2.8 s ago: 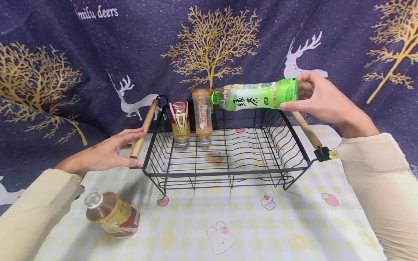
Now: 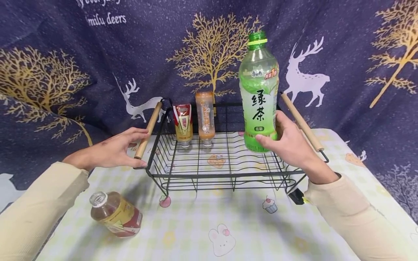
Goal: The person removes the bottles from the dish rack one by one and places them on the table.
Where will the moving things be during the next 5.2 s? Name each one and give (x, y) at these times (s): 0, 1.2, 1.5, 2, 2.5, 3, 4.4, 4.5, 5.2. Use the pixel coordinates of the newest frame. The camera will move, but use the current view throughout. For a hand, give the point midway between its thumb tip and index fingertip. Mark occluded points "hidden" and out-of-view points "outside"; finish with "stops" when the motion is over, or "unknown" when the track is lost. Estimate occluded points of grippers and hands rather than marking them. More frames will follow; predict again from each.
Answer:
green tea bottle: (260, 96) (246, 118) (238, 124) (229, 125) (216, 133) (209, 138) (188, 153) (188, 155) (181, 174)
left hand: (147, 151) (149, 146) (151, 141) (158, 144) (166, 134) (171, 124) (172, 135) (172, 138) (168, 162)
right hand: (258, 125) (240, 140) (233, 144) (223, 144) (212, 151) (209, 159) (212, 164) (215, 162) (239, 148)

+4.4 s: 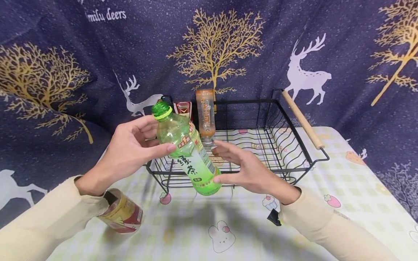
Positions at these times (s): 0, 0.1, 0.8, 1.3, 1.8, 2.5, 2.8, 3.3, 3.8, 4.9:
green tea bottle: (189, 151) (188, 153) (181, 172) (177, 182) (173, 192) (170, 204) stops
left hand: (172, 133) (172, 135) (169, 159) (167, 170) (166, 183) (163, 196) (161, 197) (160, 197) (159, 196) (145, 147)
right hand: (213, 161) (215, 160) (239, 146) (258, 135) (272, 132) (299, 126) (307, 126) (314, 127) (313, 132) (312, 125)

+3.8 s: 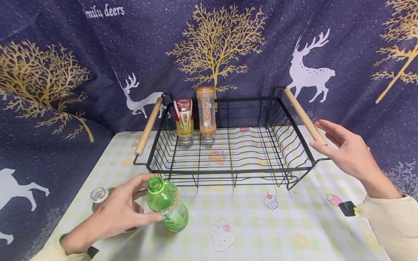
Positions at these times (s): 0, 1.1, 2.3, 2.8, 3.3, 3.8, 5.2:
left hand: (159, 196) (145, 146) (152, 145) (152, 145) (152, 145) (151, 145) (147, 141)
right hand: (315, 131) (315, 123) (246, 89) (230, 78) (219, 77) (218, 82) (211, 87)

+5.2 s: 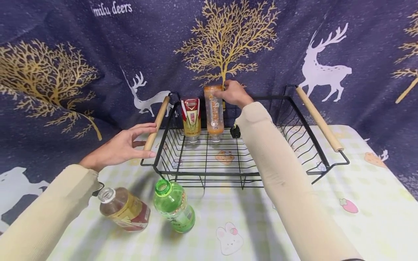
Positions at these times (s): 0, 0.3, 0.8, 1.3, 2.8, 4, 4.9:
clear bottle with orange label: (214, 113) (214, 113) (213, 112) (217, 105) (225, 95) (216, 106) (212, 112)
left hand: (155, 141) (155, 142) (154, 141) (154, 142) (155, 141) (169, 127) (179, 124)
right hand: (220, 86) (217, 89) (214, 89) (220, 81) (244, 72) (245, 89) (243, 100)

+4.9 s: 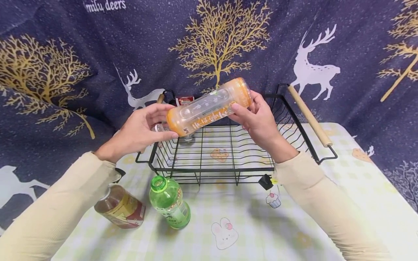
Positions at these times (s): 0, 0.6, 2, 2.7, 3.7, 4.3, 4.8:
clear bottle with orange label: (206, 109) (197, 116) (199, 139) (215, 171) (226, 198) (223, 201) (222, 201)
left hand: (174, 122) (165, 111) (178, 117) (203, 153) (223, 189) stops
right hand: (236, 97) (241, 116) (304, 120) (310, 121) (307, 121) (309, 121) (306, 115)

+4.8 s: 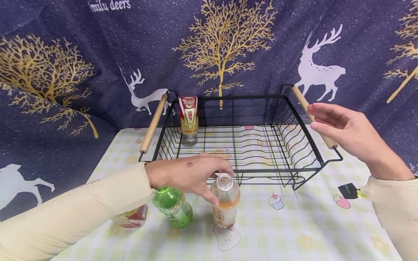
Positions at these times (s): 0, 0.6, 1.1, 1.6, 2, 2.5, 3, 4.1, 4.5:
left hand: (226, 192) (208, 173) (175, 144) (160, 135) (155, 135) stops
right hand: (311, 116) (298, 105) (264, 93) (231, 89) (217, 88) (207, 91) (199, 96) (190, 95) (192, 99)

